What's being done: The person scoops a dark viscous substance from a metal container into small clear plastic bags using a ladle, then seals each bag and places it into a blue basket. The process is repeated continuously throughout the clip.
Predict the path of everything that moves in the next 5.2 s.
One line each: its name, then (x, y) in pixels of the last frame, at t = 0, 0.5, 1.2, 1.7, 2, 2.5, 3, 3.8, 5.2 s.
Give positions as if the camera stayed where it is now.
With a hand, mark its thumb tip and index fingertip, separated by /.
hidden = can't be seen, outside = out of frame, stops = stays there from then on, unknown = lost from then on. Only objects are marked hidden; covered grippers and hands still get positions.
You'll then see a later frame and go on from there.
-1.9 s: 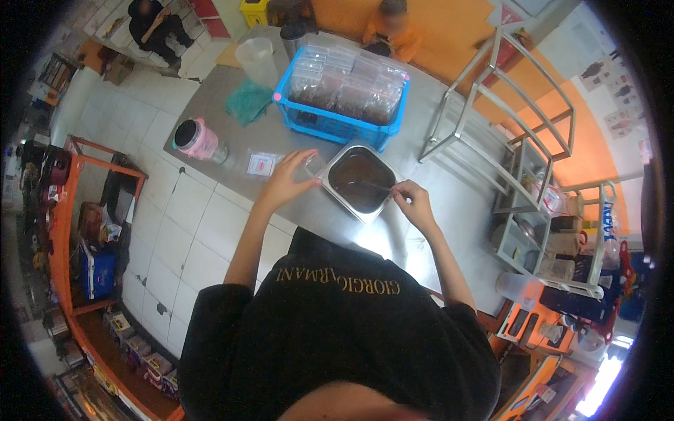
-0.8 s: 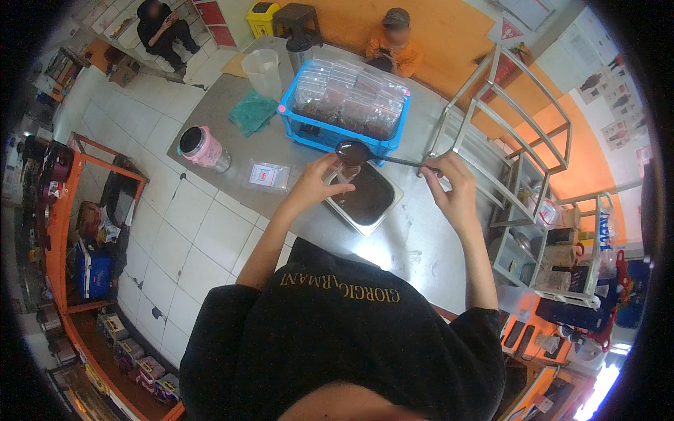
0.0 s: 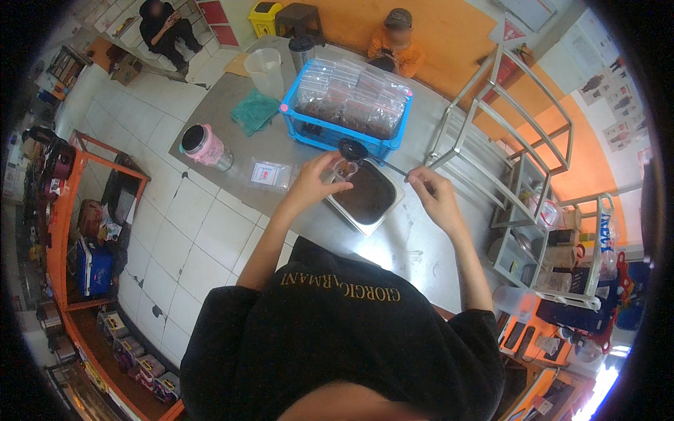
black long-handled ladle: (374, 158) (383, 203) (397, 190) stops
small clear zip bag: (343, 171) (336, 177) (331, 201) (295, 201) (289, 185) (320, 143) (329, 144) hidden hidden
left hand: (348, 185)/(343, 156) (335, 189)/(333, 185) (322, 202)/(315, 174) (283, 199)/(272, 176) (274, 180)/(267, 160) (250, 173)/(251, 156) (248, 174)/(251, 165) (148, 256)/(167, 241) (337, 172)/(343, 167)
right hand: (411, 182)/(410, 182) (386, 199)/(388, 186) (345, 207)/(345, 202) (313, 199)/(314, 195) (304, 185)/(307, 177) (323, 137)/(322, 138) (333, 130)/(337, 128) (313, 186)/(321, 177) (363, 181)/(359, 168)

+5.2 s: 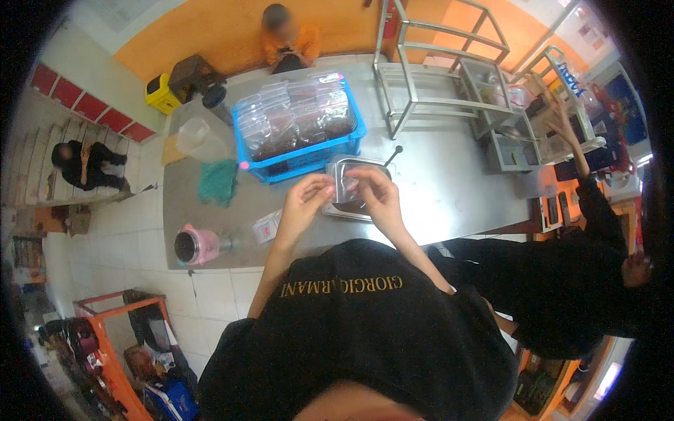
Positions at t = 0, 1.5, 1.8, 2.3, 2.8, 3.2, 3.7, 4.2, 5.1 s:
small clear zip bag: (343, 181) (385, 192) (367, 192) (366, 185) (363, 197) (360, 195) (357, 190) (368, 181) (477, 264)
left hand: (331, 191)/(332, 182) (376, 206)/(369, 196) (362, 193)/(354, 164) (363, 182)/(354, 153) (367, 217)/(375, 177) (362, 213)/(374, 176) (356, 202)/(359, 174) (371, 195)/(376, 170) (466, 269)/(484, 262)
right hand: (358, 182)/(348, 174) (393, 185)/(398, 181) (386, 198)/(384, 187) (390, 192)/(390, 180) (372, 201)/(373, 186) (367, 208)/(375, 186) (372, 209)/(378, 203) (368, 264)/(361, 258) (390, 291)/(383, 283)

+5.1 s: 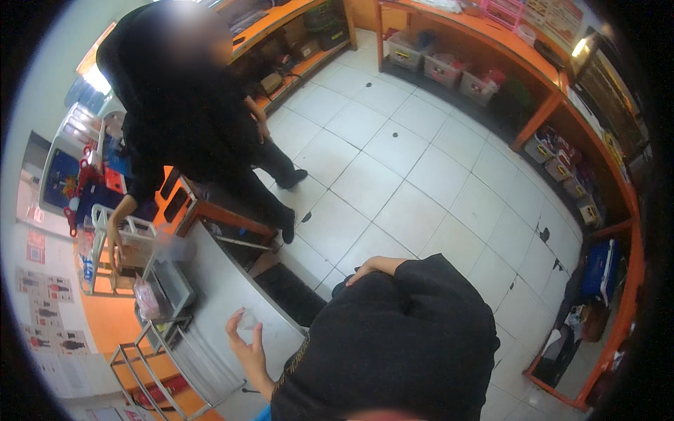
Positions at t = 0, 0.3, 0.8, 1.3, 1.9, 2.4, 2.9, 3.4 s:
small clear zip bag: (247, 320) (255, 312) (241, 346) (251, 356) (241, 348) (244, 351) (239, 339) (237, 322)
left hand: (260, 324)/(241, 315) (265, 317)/(257, 319) (255, 345)/(229, 343) (264, 353)/(236, 350) (256, 348)/(229, 341) (254, 351)/(235, 346) (245, 341)/(233, 342) (245, 327)/(240, 332)
right hand: (350, 291)/(349, 296) (363, 283)/(361, 283) (368, 262)/(370, 257) (332, 231)/(322, 225) (250, 142)/(241, 124) (252, 150)/(239, 125) (336, 255)/(328, 248) (339, 260)/(343, 258)

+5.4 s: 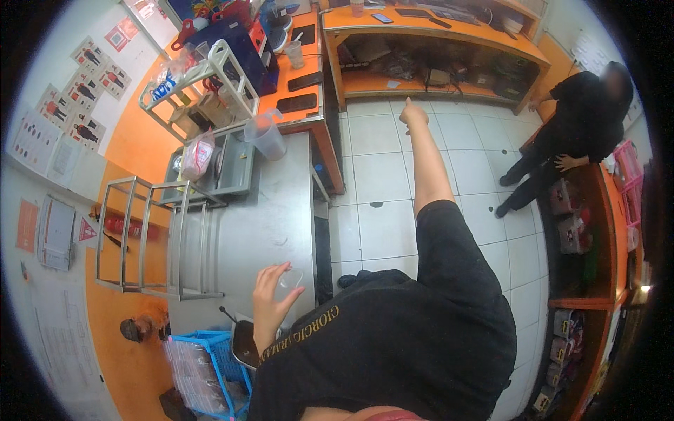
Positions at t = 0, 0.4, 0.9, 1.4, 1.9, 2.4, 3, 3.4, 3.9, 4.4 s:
black long-handled ladle: (235, 321) (235, 321) (235, 321) (235, 321) (235, 321) (235, 321) (235, 321) (235, 321) (235, 321) (249, 318)
small clear zip bag: (290, 279) (288, 279) (288, 276) (277, 285) (265, 302) (270, 299) (278, 298) (275, 300) (234, 355) (255, 412)
left hand: (302, 290)/(289, 265) (301, 289)/(286, 266) (303, 285)/(290, 261) (291, 294)/(273, 274) (278, 307)/(259, 289) (284, 304)/(266, 285) (291, 304)/(274, 284) (288, 306)/(271, 288) (252, 355)/(217, 349) (266, 403)/(239, 409)
right hand: (411, 117)/(409, 97) (399, 144)/(401, 120) (373, 248)/(379, 247) (364, 266)/(370, 265) (343, 260)/(348, 259) (358, 259)/(361, 258) (362, 264)/(365, 261) (359, 253)/(362, 251) (252, 283)/(254, 281) (248, 314)/(234, 312)

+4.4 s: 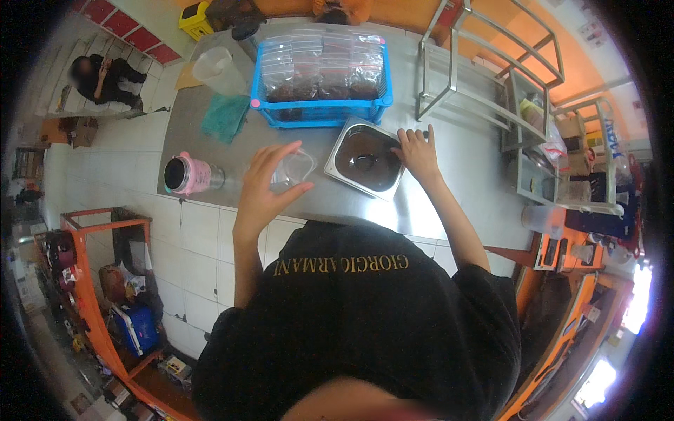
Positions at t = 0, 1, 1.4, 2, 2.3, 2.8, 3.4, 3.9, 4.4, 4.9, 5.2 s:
black long-handled ladle: (392, 149) (382, 163) (402, 137) (397, 128) (397, 127) (396, 122) (400, 173) hidden hidden hidden hidden
small clear zip bag: (294, 168) (320, 148) (336, 140) (355, 143) (356, 143) (353, 142) (362, 150) (348, 163) (315, 166) (301, 123) (306, 115)
left hand: (310, 187)/(298, 143) (332, 162)/(324, 132) (345, 156)/(337, 125) (362, 161)/(351, 126) (363, 160)/(354, 127) (361, 158)/(352, 124) (352, 161)/(351, 153) (339, 165)/(343, 136) (297, 169)/(296, 143) (261, 182)/(238, 144) (251, 194)/(234, 166)
right hand: (396, 149)/(401, 133) (404, 171)/(403, 165) (436, 152)/(434, 143) (439, 145)/(438, 133) (440, 143)/(438, 132) (433, 149)/(430, 142) (391, 165)/(393, 151) (365, 169)/(367, 163) (338, 170)/(338, 159) (300, 116)/(297, 114) (305, 110)/(308, 103)

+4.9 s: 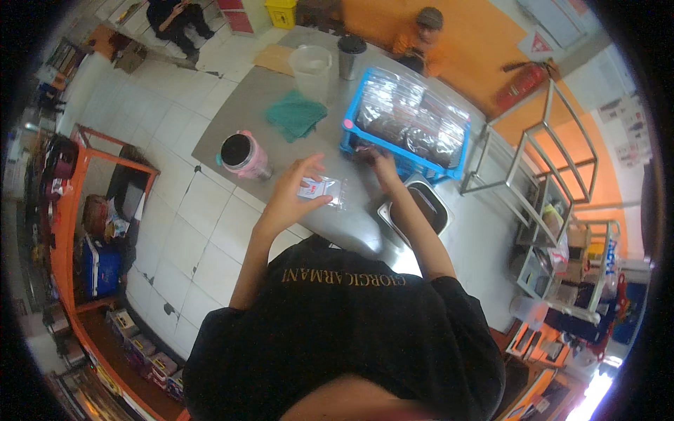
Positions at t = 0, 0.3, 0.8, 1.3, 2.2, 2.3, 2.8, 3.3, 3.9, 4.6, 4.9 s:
small clear zip bag: hidden hidden hidden hidden hidden hidden (332, 193) (335, 197) (380, 187) (405, 211) (409, 212)
labelled pack of clear zip bags: (320, 191) (320, 191) (322, 192) (324, 190) (319, 195) (316, 195) (321, 198) (319, 207) (318, 185) stops
left hand: (327, 200)/(321, 156) (312, 207)/(306, 173) (333, 209)/(333, 182) (327, 210)/(333, 178) (327, 207)/(315, 183) (325, 206)/(313, 181) (326, 200)/(327, 183) (326, 205)/(328, 186) (356, 189)/(360, 182) (401, 213)/(402, 208) (404, 214)/(403, 210)
right hand: (366, 149)/(362, 145) (366, 142)/(370, 137) (371, 147)/(378, 139) (356, 157)/(361, 144) (332, 199)/(335, 196) (331, 197)/(334, 194) (335, 199)/(334, 193) (339, 198)/(341, 194) (398, 187)/(398, 187) (407, 215)/(409, 215) (412, 219)/(416, 221)

